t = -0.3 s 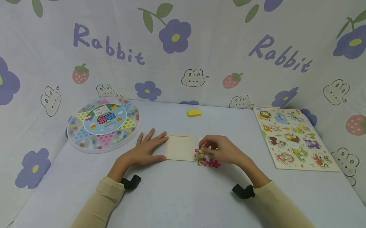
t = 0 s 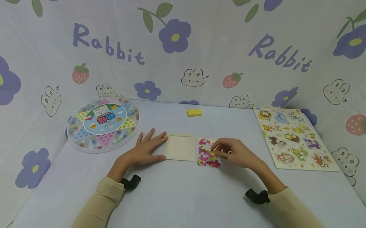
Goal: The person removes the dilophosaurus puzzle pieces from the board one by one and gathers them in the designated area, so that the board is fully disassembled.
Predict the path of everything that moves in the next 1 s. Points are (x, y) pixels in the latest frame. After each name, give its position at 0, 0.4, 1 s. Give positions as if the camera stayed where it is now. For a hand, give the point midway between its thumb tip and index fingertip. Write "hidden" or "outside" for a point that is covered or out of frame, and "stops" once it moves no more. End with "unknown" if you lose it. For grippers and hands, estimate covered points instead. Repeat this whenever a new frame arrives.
pink and green puzzle piece: (212, 156) (225, 162) hidden
right hand: (214, 149) (226, 155) unknown

